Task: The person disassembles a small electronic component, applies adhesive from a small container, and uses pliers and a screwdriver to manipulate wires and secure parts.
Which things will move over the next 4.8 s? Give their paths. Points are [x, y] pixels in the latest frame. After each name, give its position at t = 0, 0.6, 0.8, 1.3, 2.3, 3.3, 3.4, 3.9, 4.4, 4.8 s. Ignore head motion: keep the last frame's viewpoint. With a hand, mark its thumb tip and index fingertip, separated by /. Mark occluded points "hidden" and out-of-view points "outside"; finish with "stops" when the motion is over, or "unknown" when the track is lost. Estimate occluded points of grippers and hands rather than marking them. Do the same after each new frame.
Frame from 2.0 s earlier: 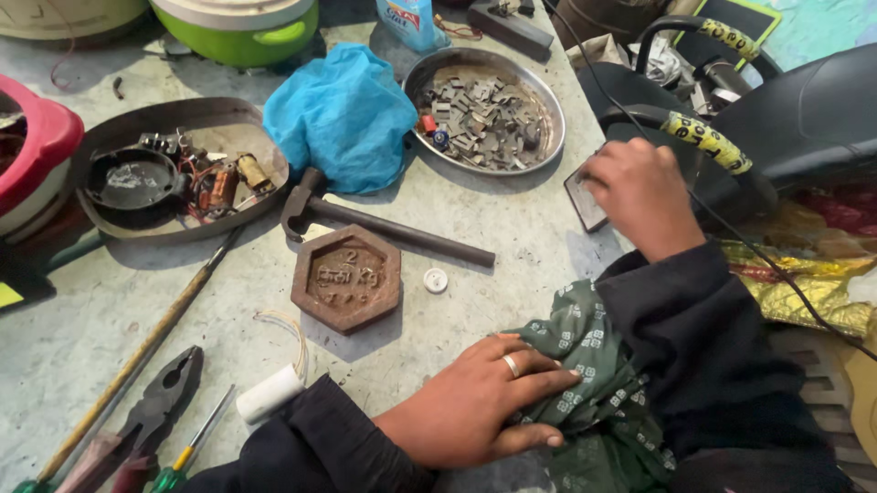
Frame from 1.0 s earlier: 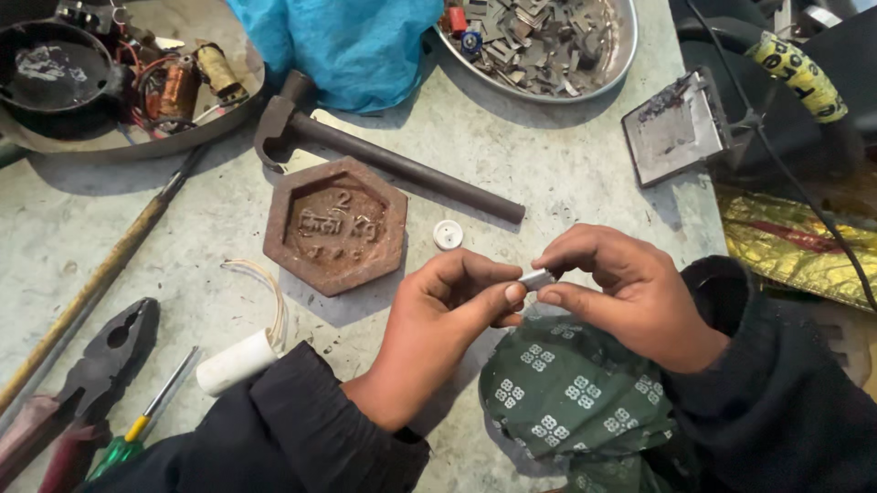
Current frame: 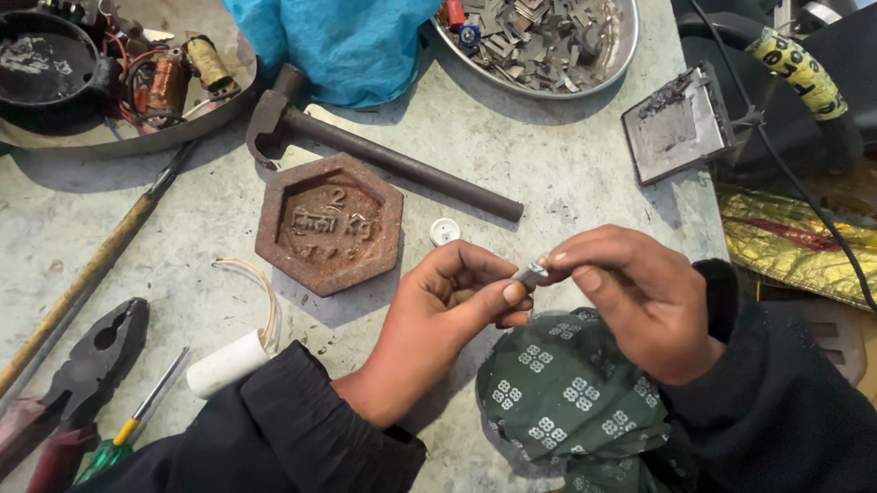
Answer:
small grey metal component: [530, 275] [534, 281] [533, 284] [533, 282] [539, 295] [532, 292] [533, 291] [545, 286] [522, 290] [521, 286]
left hand: [509, 288]/[510, 274] [516, 291]/[523, 274] [516, 293]/[524, 278] [514, 291]/[522, 273] [508, 297]/[521, 281] [506, 291]/[517, 276] [507, 295]/[517, 279] [533, 322]/[530, 267] [510, 311]/[492, 287] [506, 307]/[491, 298]
right hand: [580, 272]/[564, 264] [562, 276]/[560, 261] [556, 285]/[562, 270] [565, 292]/[565, 268] [578, 301]/[565, 289] [543, 316]/[551, 280] [541, 310]/[553, 282] [552, 298]/[566, 273] [531, 300]/[527, 269] [525, 310]/[529, 285]

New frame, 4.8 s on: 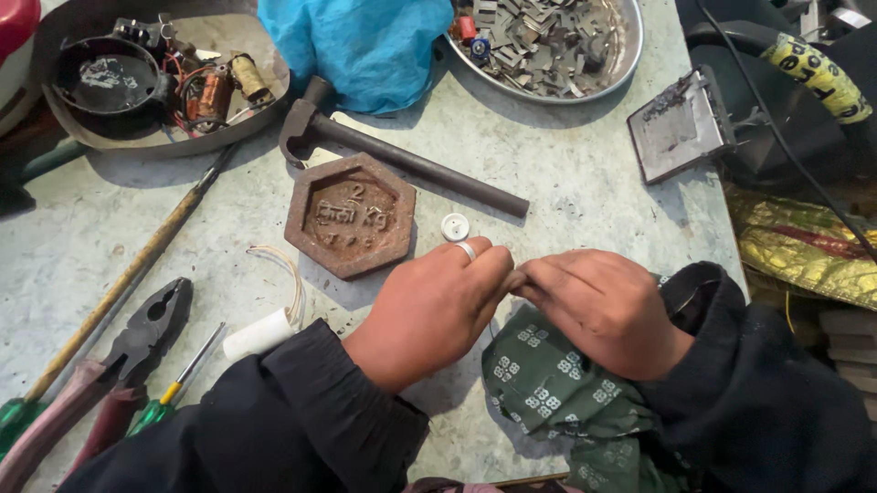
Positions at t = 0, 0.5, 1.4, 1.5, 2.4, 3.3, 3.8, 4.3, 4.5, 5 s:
small grey metal component: [521, 271] [519, 265] [547, 288] [546, 284] [529, 279] [522, 276] [520, 276] [521, 279] [527, 279] [575, 247]
left hand: [507, 290]/[493, 282] [502, 256]/[499, 277] [538, 298]/[544, 279] [536, 298]/[550, 276] [519, 290]/[532, 274] [513, 284]/[534, 274] [511, 286]/[523, 285] [506, 278]/[526, 292] [512, 279]/[520, 297] [521, 276]/[527, 234]
right hand: [527, 295]/[529, 271] [541, 283]/[540, 262] [565, 309]/[573, 293] [565, 304]/[570, 293] [555, 299]/[562, 286] [553, 293]/[553, 278] [540, 298]/[545, 285] [546, 299]/[543, 279] [543, 307]/[536, 268] [592, 254]/[578, 234]

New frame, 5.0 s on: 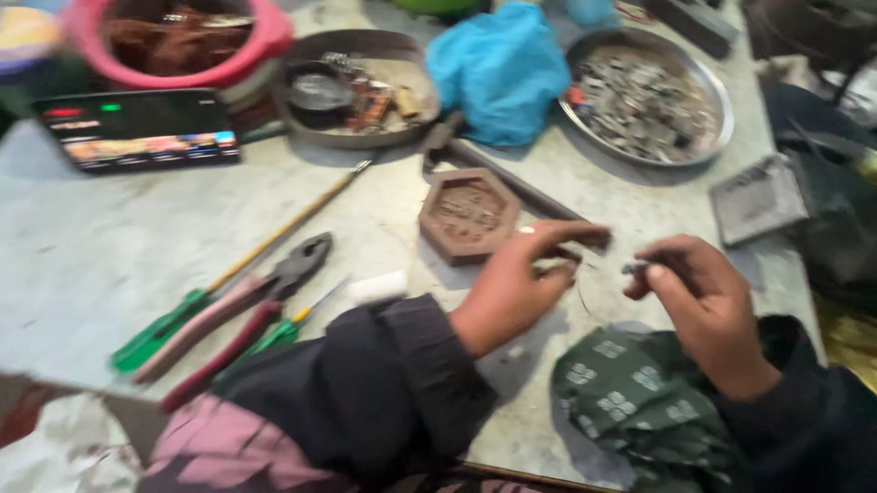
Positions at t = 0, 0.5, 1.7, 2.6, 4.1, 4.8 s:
small grey metal component: [636, 268] [623, 249] hidden hidden hidden hidden
thin dark wire strand: [580, 290] hidden [555, 472] stops
left hand: [590, 267]/[597, 237] [605, 302]/[585, 288] [272, 246]/[232, 215] [179, 195]/[158, 185] [139, 203]/[137, 188] [128, 201]/[144, 182]
right hand: [650, 275]/[639, 258] [641, 259]/[639, 244] [603, 190]/[608, 158] [606, 188]/[611, 163] [603, 195]/[606, 170] [599, 195]/[605, 173]

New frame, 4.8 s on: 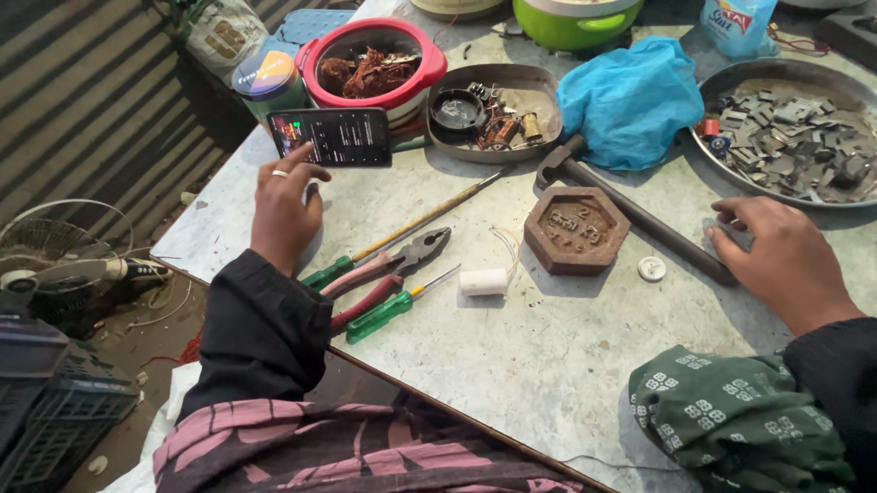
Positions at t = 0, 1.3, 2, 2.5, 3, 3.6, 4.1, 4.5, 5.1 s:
pliers with red handles: [392, 268] [392, 268] [392, 268] [392, 268] [392, 268] [392, 268] [392, 268] [402, 265] [362, 224]
long screwdriver with green handle: [403, 231] [403, 231] [403, 231] [403, 231] [403, 231] [403, 231] [403, 231] [446, 224] [417, 188]
small green and yellow screwdriver: [414, 293] [414, 293] [414, 293] [414, 293] [414, 293] [414, 293] [414, 293] [414, 287] [356, 268]
left hand: [312, 191]/[324, 178] [301, 172]/[305, 141] [300, 180]/[300, 128] [310, 184]/[309, 129] [304, 180]/[294, 124] [298, 184]/[271, 115] [309, 172]/[279, 127] [411, 312]/[403, 243] [392, 258]/[394, 209]
right hand: [713, 233]/[724, 211] [708, 238]/[719, 221] [707, 240]/[717, 224] [708, 239]/[714, 225] [709, 240]/[713, 222] [709, 240]/[713, 222] [711, 241]/[715, 224] [711, 247]/[714, 231] [679, 258]/[689, 234]

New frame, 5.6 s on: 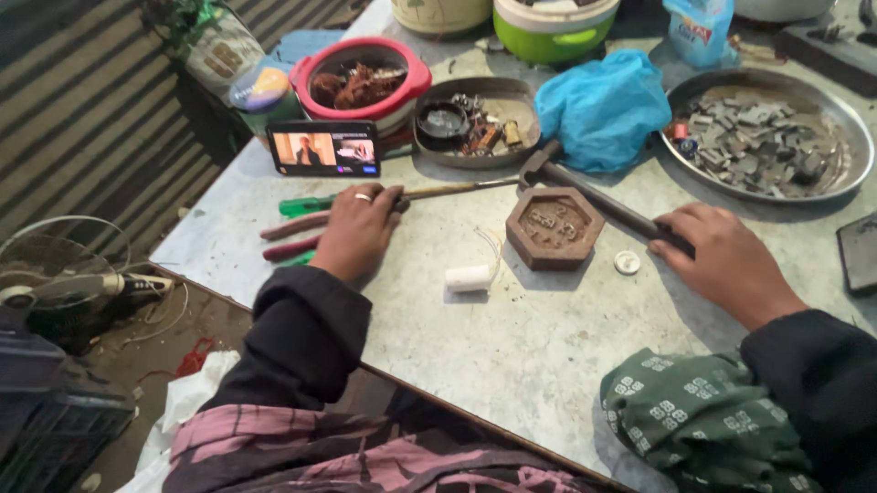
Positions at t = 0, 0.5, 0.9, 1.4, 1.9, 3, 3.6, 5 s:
white cylindrical capacitor with wires: [467, 278] [469, 291] [563, 291] [568, 313] [560, 330] [554, 269] [540, 233] [545, 215]
dark claw hammer: [603, 203] [603, 203] [603, 203] [603, 203] [603, 203] [603, 203] [603, 203] [637, 228]
long screwdriver with green handle: [404, 196] [370, 208] stops
left hand: [401, 220]/[398, 189] [475, 312]/[478, 281] [560, 304]/[588, 265] [573, 333]/[581, 300] [573, 342]/[582, 322] [542, 238]/[568, 233] [538, 225]/[554, 194] [539, 213]/[525, 159]
right hand: [653, 249]/[659, 223] [653, 250]/[659, 225] [644, 283]/[643, 229] [612, 285]/[592, 299] [631, 284]/[613, 263] [612, 256]/[616, 239] [607, 269]/[604, 252] [657, 276]/[656, 254]

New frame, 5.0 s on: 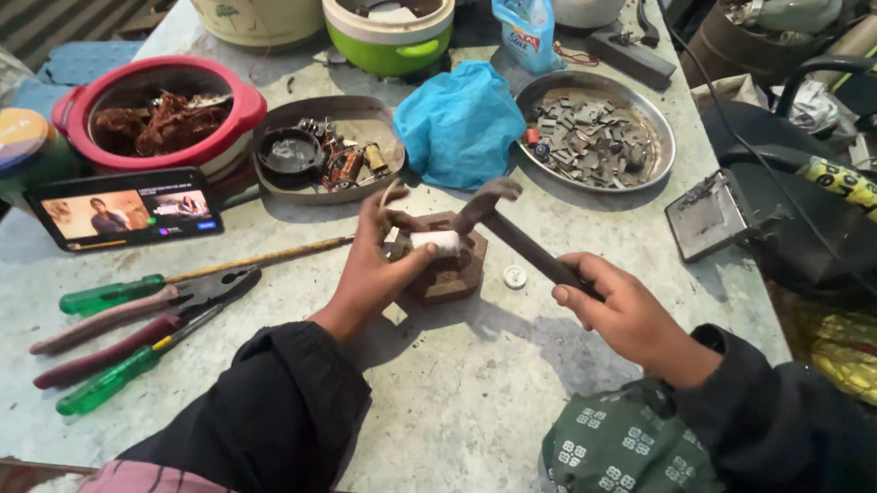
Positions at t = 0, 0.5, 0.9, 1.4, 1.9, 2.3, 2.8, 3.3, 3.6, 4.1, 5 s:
white cylindrical capacitor with wires: [436, 244] [432, 250] [432, 236] [431, 236] [435, 241] [435, 244] [439, 239] [441, 240] [442, 239] [444, 241] [456, 251]
dark claw hammer: [528, 246] [529, 249] [521, 253] [518, 253] [541, 228] [557, 229] [642, 199] [637, 215] [607, 208] [732, 183] [529, 235]
left hand: [433, 248]/[407, 191] [429, 265]/[419, 217] [437, 257]/[425, 235] [432, 240]/[419, 228] [430, 261]/[424, 236] [434, 269]/[426, 239] [433, 265]/[422, 235] [432, 267]/[419, 241] [432, 266]/[424, 235] [432, 268]/[425, 239] [446, 281]/[450, 234]
right hand: [555, 291]/[547, 267] [555, 296]/[542, 246] [549, 298]/[539, 245] [548, 298]/[537, 248] [574, 288]/[571, 232] [586, 280]/[580, 225] [601, 284]/[604, 229] [588, 290]/[591, 243] [617, 287]/[612, 224] [596, 302]/[591, 240] [545, 273]/[535, 232]

